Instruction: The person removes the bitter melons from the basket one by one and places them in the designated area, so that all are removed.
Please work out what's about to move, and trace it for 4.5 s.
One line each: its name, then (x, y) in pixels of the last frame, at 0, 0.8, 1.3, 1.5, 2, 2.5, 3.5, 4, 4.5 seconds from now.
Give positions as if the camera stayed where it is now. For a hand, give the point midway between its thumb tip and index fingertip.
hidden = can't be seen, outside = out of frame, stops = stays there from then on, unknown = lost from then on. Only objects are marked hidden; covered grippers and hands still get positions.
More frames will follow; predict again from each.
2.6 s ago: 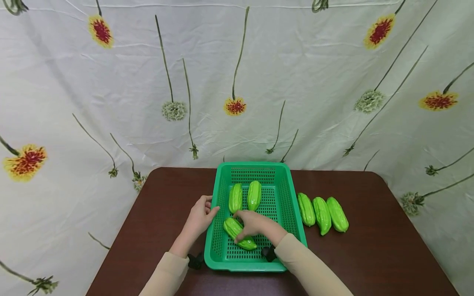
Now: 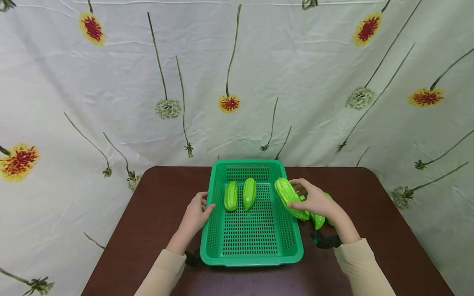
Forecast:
green bitter melon: (291, 199) (314, 215) (310, 231) (308, 237) stops
right hand: (279, 192) (303, 210) (300, 224) (299, 229) (297, 233) (297, 233) (282, 185) (258, 174) (244, 177)

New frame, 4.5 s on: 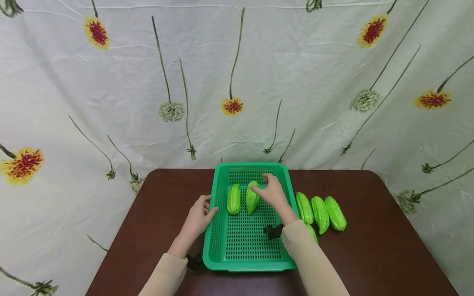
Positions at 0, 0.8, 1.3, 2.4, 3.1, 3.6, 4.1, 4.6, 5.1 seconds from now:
green bitter melon: (252, 197) (252, 196) (251, 195) (253, 187) (263, 180) (286, 181) (315, 193) (330, 217) (330, 242)
right hand: (247, 180) (244, 190) (243, 195) (244, 186) (255, 180) (279, 181) (306, 192) (322, 216) (322, 239)

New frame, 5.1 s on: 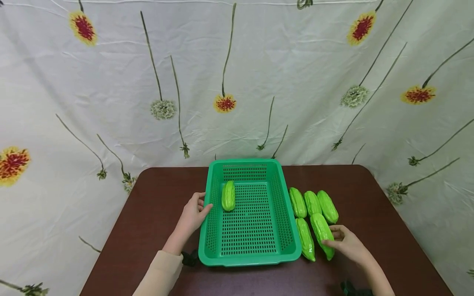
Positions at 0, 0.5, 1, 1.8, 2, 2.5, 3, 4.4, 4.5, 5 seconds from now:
green bitter melon: (323, 235) (322, 242) (320, 245) stops
right hand: (315, 233) (315, 239) (313, 242) (315, 217) (308, 205) (282, 180) (249, 173) (219, 186) (219, 187) (220, 191)

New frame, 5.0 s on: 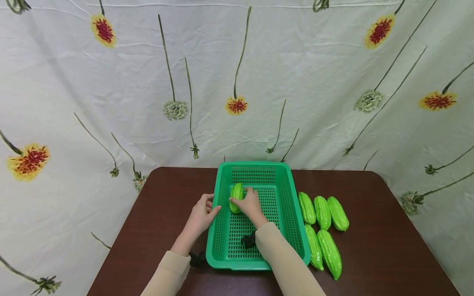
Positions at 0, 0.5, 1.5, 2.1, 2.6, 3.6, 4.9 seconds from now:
green bitter melon: (236, 198) (236, 198) (239, 192) (245, 184) (266, 179) (326, 206) (347, 249)
right hand: (229, 193) (228, 196) (231, 191) (238, 183) (259, 177) (321, 206) (339, 247)

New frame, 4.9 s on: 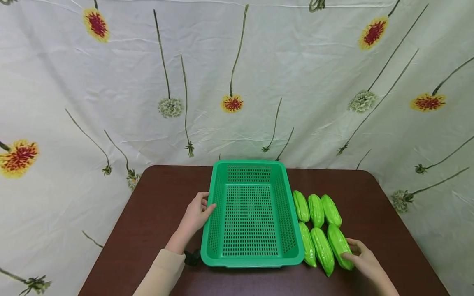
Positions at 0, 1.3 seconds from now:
right hand: (332, 244) (332, 233)

